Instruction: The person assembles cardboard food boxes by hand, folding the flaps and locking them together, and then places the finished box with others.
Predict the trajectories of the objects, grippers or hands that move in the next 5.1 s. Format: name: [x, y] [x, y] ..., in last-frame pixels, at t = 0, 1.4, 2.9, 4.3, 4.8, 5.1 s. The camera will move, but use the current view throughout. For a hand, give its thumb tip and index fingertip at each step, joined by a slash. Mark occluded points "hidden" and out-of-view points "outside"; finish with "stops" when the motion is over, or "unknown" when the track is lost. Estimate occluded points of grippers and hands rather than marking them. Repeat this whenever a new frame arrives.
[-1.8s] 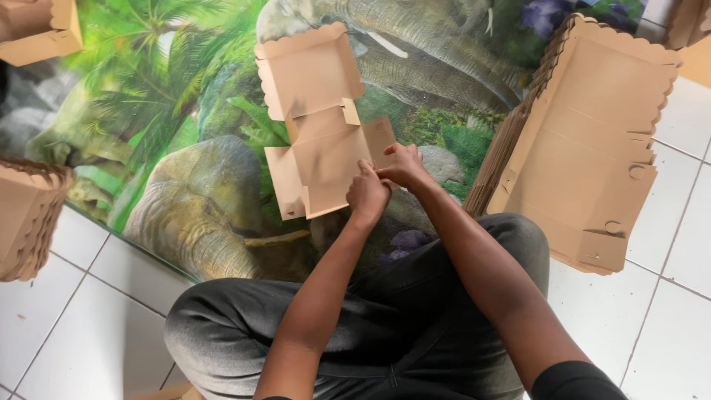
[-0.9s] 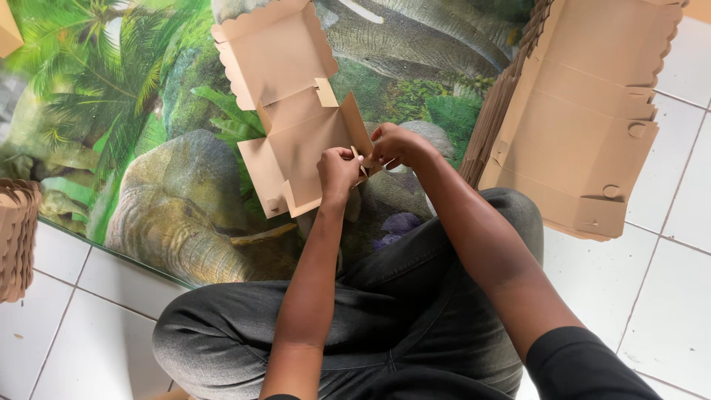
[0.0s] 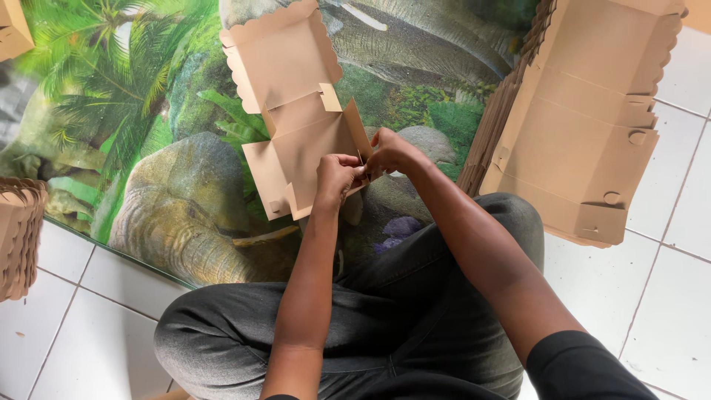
left hand: [366, 171]/[360, 160] [368, 170]/[368, 161] [368, 167]/[361, 164] [368, 171]/[374, 165] stops
right hand: [366, 171]/[373, 147] [369, 174]/[374, 162] [371, 173]/[373, 159] [370, 166]/[371, 158] [366, 160]/[365, 162] [366, 177]/[373, 163]

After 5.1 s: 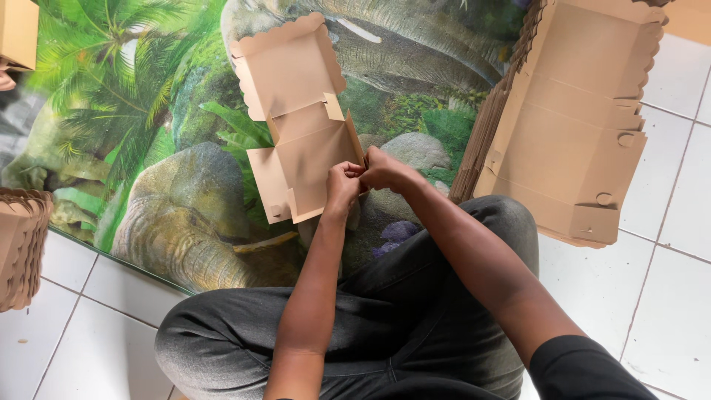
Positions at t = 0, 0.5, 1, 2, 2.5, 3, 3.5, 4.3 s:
brown cardboard food box with scalloped lid: [303, 123] [304, 126] [305, 126] [287, 133] [292, 128] [290, 131] stops
left hand: [369, 179]/[366, 171] [363, 181]/[369, 171] [363, 181]/[365, 171] [263, 211]/[251, 207] [277, 215]/[276, 203] [294, 214]/[275, 202] [298, 218]/[278, 204] [296, 225]/[279, 207]
right hand: [361, 183]/[367, 169] [357, 177]/[368, 168] [364, 169]/[373, 163] [330, 167]/[338, 134] [291, 212]/[294, 200] [289, 212]/[294, 203] [291, 213]/[292, 207] [291, 218]/[291, 212]

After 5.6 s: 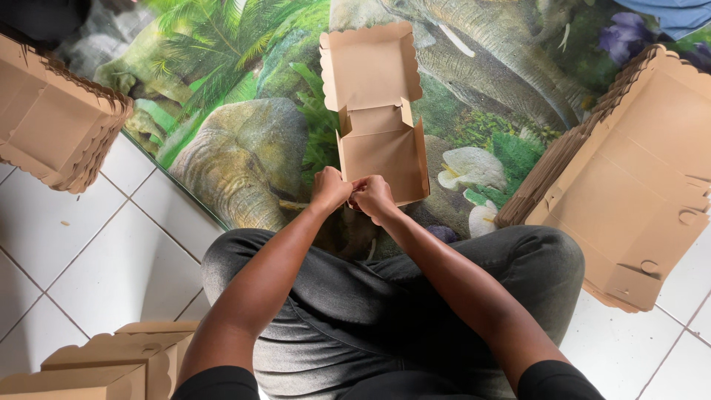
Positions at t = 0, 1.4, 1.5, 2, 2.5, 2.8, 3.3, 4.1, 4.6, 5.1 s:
brown cardboard food box with scalloped lid: [374, 120] [377, 121] [379, 121] [379, 124] [379, 132] [379, 131] [382, 128] [382, 156] [384, 171] [383, 175]
left hand: [351, 186]/[347, 192] [355, 198]/[344, 205] [350, 198]/[343, 203] [347, 194]/[339, 195] [358, 145]/[333, 129] [372, 144]/[352, 105] [341, 138]/[346, 116] [354, 148]/[357, 143] [396, 171]/[399, 147] [430, 181]/[418, 181]
right hand: [352, 196]/[349, 190] [360, 193]/[362, 179] [379, 172]/[378, 159] [427, 188]/[436, 176] [415, 130]/[432, 118] [401, 124]/[413, 102] [422, 123]/[412, 110] [408, 147]/[404, 141] [413, 161]/[410, 157] [434, 179]/[444, 171]

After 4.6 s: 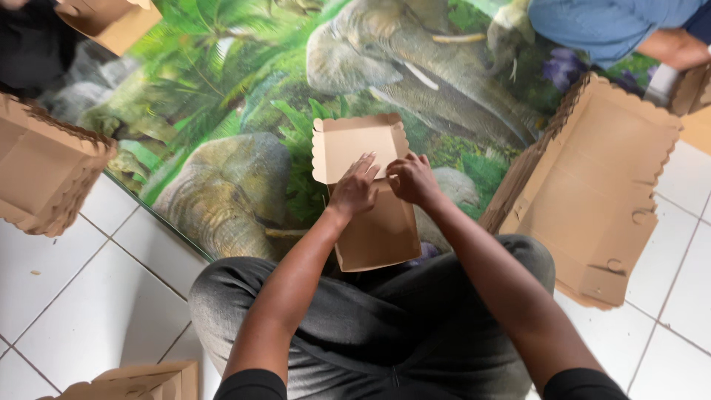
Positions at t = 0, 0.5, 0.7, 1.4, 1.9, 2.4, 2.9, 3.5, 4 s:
left hand: [377, 191]/[378, 169] [409, 200]/[399, 200] [404, 198]/[401, 202] [398, 197]/[398, 197] [398, 199]/[399, 196] [401, 198]/[398, 194] stops
right hand: [392, 182]/[389, 178] [413, 197]/[422, 190] [404, 197]/[411, 185] [407, 197]/[413, 185] [401, 196]/[404, 191] [401, 199]/[408, 191] [407, 199]/[409, 192] stops

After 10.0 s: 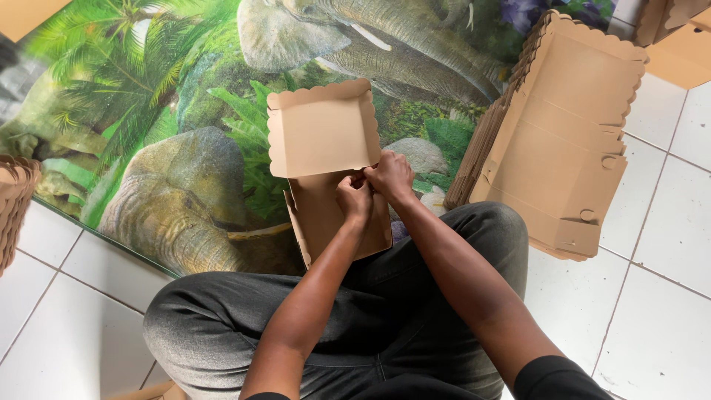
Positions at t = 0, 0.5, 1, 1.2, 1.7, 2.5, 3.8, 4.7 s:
left hand: [368, 178]/[366, 175] [366, 177]/[368, 172] [370, 179]/[370, 172] [370, 178]/[371, 173] [375, 176]/[374, 171] [369, 185]/[365, 182] [282, 208]/[279, 205] [295, 211]/[285, 204]
right hand: [371, 169]/[378, 169] [377, 178]/[376, 170] [376, 175]/[377, 168] [375, 171]/[377, 165] [366, 171]/[370, 171] [373, 178]/[370, 180] [289, 203]/[291, 198] [290, 205]/[291, 201]

